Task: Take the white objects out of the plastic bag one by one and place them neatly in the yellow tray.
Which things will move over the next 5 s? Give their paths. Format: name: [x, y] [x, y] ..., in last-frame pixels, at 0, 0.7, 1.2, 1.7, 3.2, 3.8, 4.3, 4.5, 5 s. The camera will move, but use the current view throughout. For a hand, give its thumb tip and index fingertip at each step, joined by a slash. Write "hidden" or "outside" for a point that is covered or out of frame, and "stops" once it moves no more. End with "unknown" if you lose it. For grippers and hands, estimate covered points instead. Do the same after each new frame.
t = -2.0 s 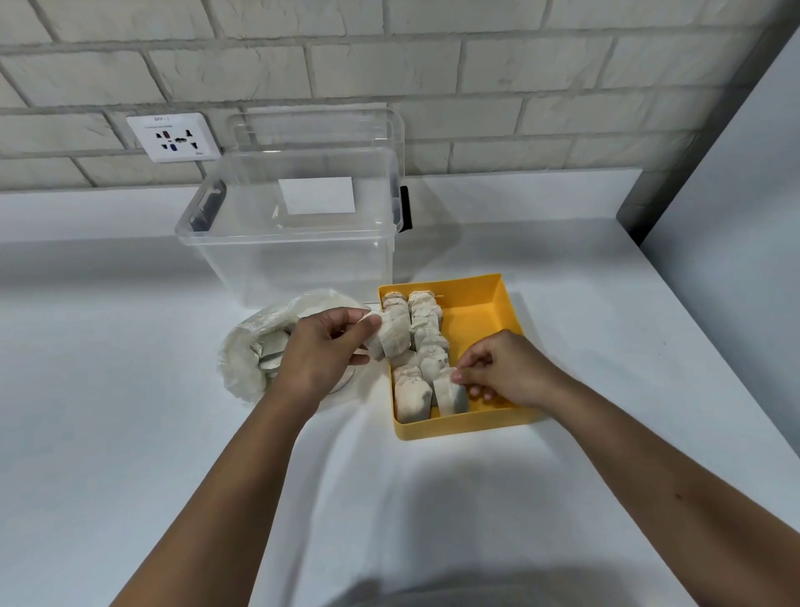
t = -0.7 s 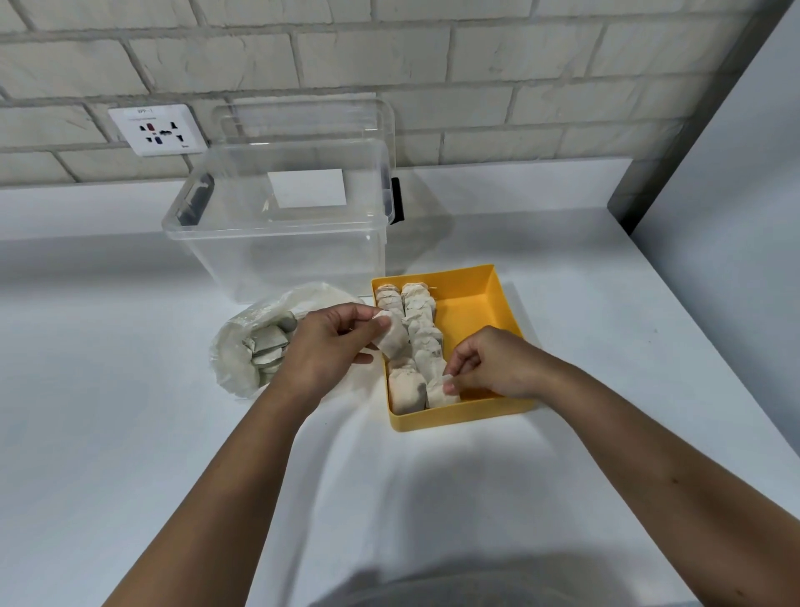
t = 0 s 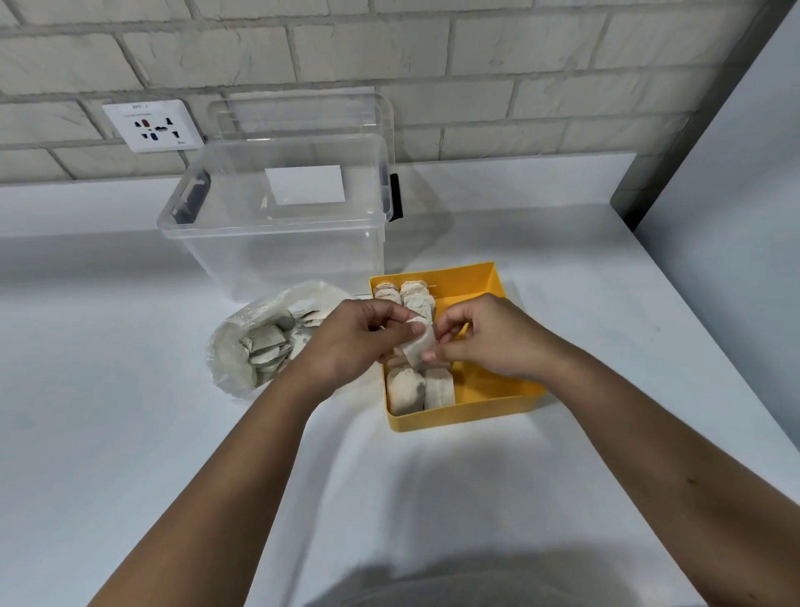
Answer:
white tea bag: [420, 342] [440, 385] [436, 387] [439, 388] hidden hidden hidden [426, 392] [426, 392]
white tea bag: hidden hidden hidden hidden [301, 347] [270, 329] [245, 341] [240, 341] [255, 339]
left hand: [421, 326]/[422, 325] [410, 361]/[399, 340] [412, 363]/[398, 349] [352, 332]/[351, 333] [301, 351]/[287, 343] [263, 324]/[256, 324] [234, 325]/[239, 326] [225, 327]/[230, 330] [236, 324]/[263, 337]
right hand: [421, 358]/[426, 344] [442, 399]/[462, 399] [438, 394]/[448, 383] [430, 367]/[442, 352] [311, 349]/[313, 330] [294, 340]/[290, 323] [306, 343]/[313, 339] [295, 324]/[300, 321] [282, 356]/[279, 352]

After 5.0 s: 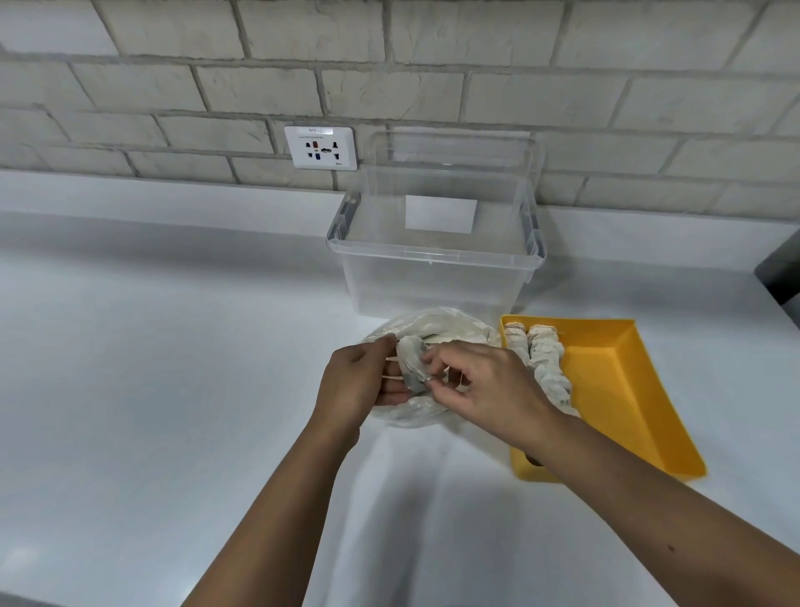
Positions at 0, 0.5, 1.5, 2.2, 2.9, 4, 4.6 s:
white tea bag: [408, 360] [363, 345] hidden hidden hidden hidden hidden
white tea bag: [416, 368] [368, 345] hidden hidden hidden hidden hidden
white tea bag: hidden [420, 373] [431, 368] [351, 337] [376, 344] hidden hidden
white tea bag: hidden hidden hidden hidden [422, 350] [363, 340] [357, 335]
white tea bag: hidden hidden hidden hidden hidden [397, 369] [391, 353]
left hand: [393, 343]/[414, 359] [352, 329]/[360, 331] [405, 346]/[422, 353] [338, 328]/[343, 326] [362, 331]/[366, 331] [349, 333]/[356, 326] [344, 327]/[351, 320]
right hand: [434, 383]/[434, 378] [425, 376]/[412, 360] [421, 343]/[420, 335] [411, 361]/[403, 351] [430, 349]/[434, 348] [396, 379]/[390, 358] [393, 351]/[398, 354]

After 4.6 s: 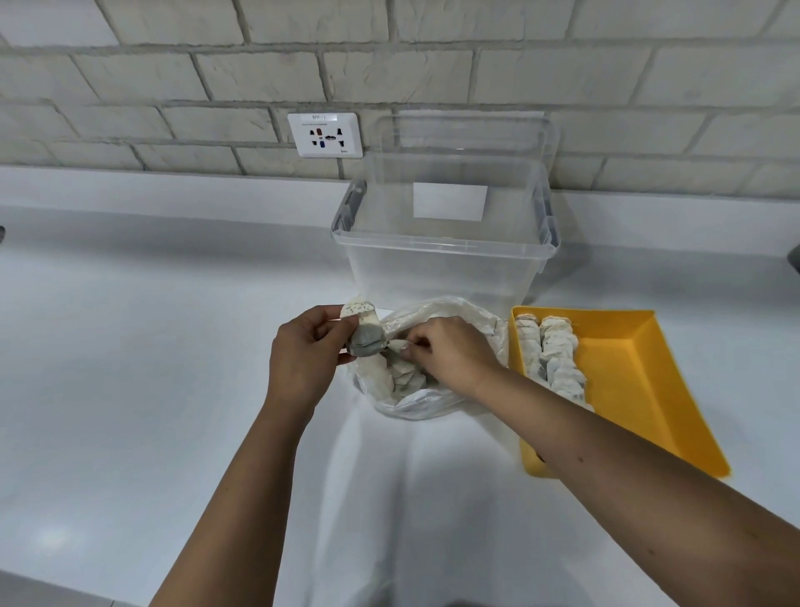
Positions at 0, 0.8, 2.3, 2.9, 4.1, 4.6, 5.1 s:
white tea bag: hidden hidden hidden [573, 394] [545, 370] [567, 368] [605, 358]
white tea bag: [362, 329] [496, 347] [538, 357] [583, 362] [588, 346] hidden hidden
white tea bag: [399, 347] [581, 353] [592, 344] hidden [591, 326] stops
left hand: [349, 321]/[356, 314] [485, 338]/[491, 334] [529, 351]/[533, 348] [569, 360]/[561, 360] [538, 352]/[537, 357] [561, 355]/[549, 362] [564, 356]/[549, 360]
right hand: [400, 345]/[406, 348] [584, 379]/[580, 366] [591, 315]/[600, 307] [593, 342]/[589, 339] [604, 330]/[599, 345] [580, 354]/[577, 331] [630, 336]/[623, 336]

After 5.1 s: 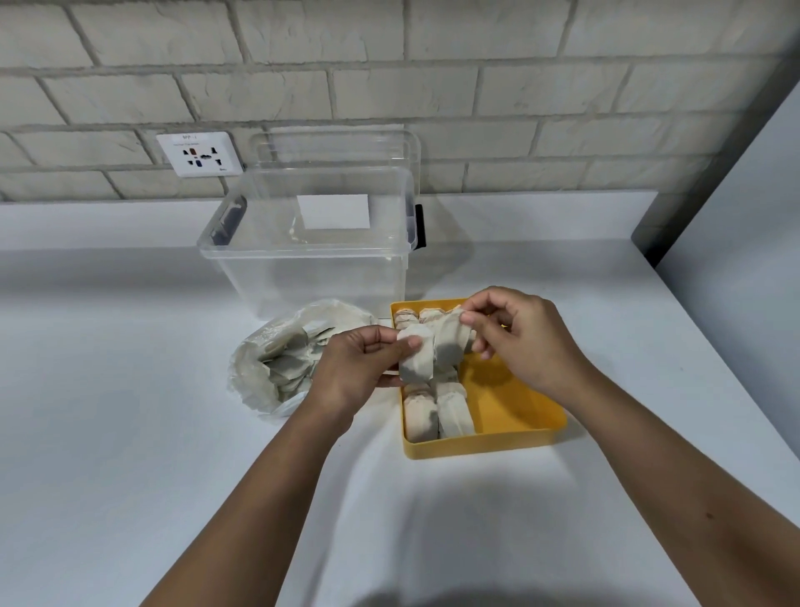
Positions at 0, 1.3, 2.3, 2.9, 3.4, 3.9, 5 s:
white tea bag: [415, 354] [409, 349] [424, 346] [412, 351] [429, 347] [479, 362] hidden
white tea bag: [419, 354] [416, 352] [458, 352] [468, 348] [466, 341] [464, 334] hidden
white tea bag: [450, 338] [482, 363] hidden hidden hidden hidden hidden
left hand: [416, 341]/[410, 347] [400, 331]/[407, 337] [420, 329]/[423, 335] [409, 339]/[410, 343] [420, 337]/[418, 325] [413, 339]/[407, 315] [274, 341]/[280, 332]
right hand: [467, 316]/[462, 316] [483, 343]/[482, 353] [466, 341]/[472, 341] [479, 332]/[478, 333] [439, 330]/[432, 315] [479, 340]/[477, 343] [334, 343]/[327, 332]

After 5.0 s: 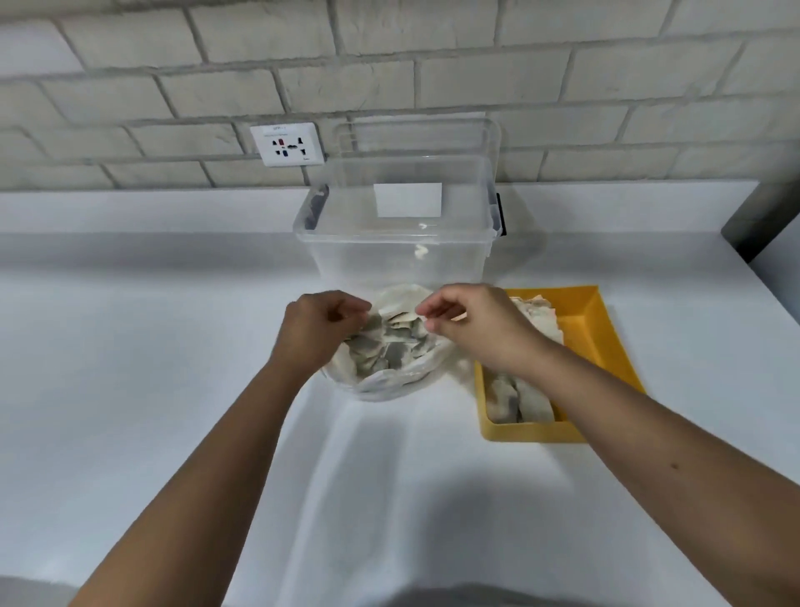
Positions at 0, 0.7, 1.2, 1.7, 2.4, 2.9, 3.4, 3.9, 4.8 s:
white tea bag: hidden [376, 346] [373, 322] [365, 321] [330, 333] [377, 347] [389, 346] [369, 341] [335, 333]
white tea bag: hidden hidden hidden hidden hidden [398, 362] [401, 350] [392, 346] [345, 334]
left hand: [362, 320]/[368, 312] [360, 333]/[359, 339] [353, 329]/[362, 331] [366, 325]/[365, 314] [321, 328]/[324, 329] [379, 330]/[383, 341] [396, 353]/[399, 344] [381, 335]/[385, 344] [337, 329]/[340, 331]
right hand: [425, 324]/[417, 314] [400, 343]/[389, 340] [380, 336]/[396, 338] [372, 316]/[375, 311] [381, 344]/[377, 344] [399, 338]/[397, 342] [385, 333]/[391, 324] [396, 337]/[388, 321] [382, 363]/[393, 357]

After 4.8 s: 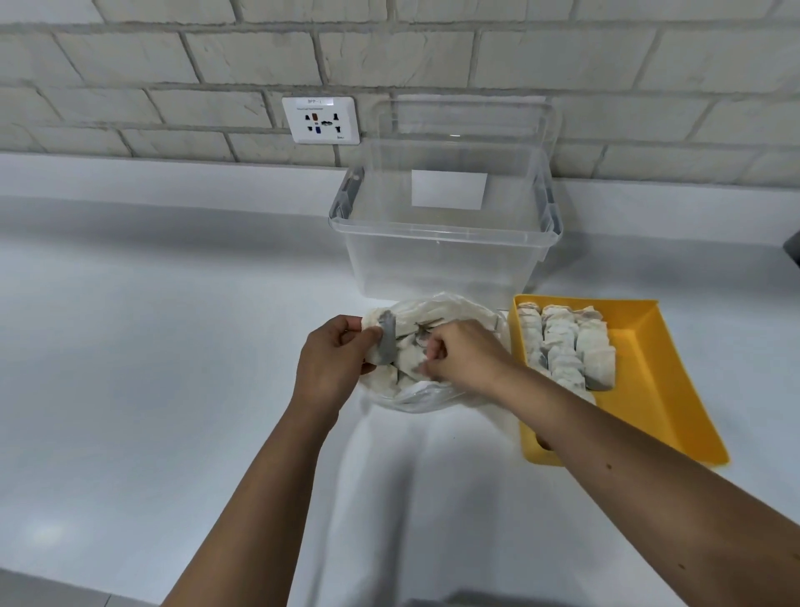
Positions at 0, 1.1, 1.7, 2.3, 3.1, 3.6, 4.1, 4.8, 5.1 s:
white tea bag: [414, 360] [367, 328] [408, 339] hidden hidden hidden hidden hidden hidden
white tea bag: hidden [407, 350] [432, 325] [389, 333] [372, 337] [505, 375] [574, 382] [584, 378] [601, 382]
white tea bag: hidden hidden hidden hidden [423, 343] [615, 319] [617, 400] [613, 370] [613, 369]
left hand: [374, 331]/[377, 334] [355, 317]/[359, 323] [398, 326]/[404, 333] [378, 312]/[382, 323] [362, 316]/[369, 329] [496, 350]/[499, 357] [562, 356]/[568, 365] [565, 357]/[576, 358] [582, 360]/[592, 364]
right hand: [418, 370]/[430, 364] [403, 369]/[405, 342] [444, 333]/[443, 332] [453, 315]/[445, 317] [426, 344]/[430, 334] [621, 324]/[618, 319] [616, 381]/[621, 382] [612, 344]/[614, 332] [605, 361]/[615, 365]

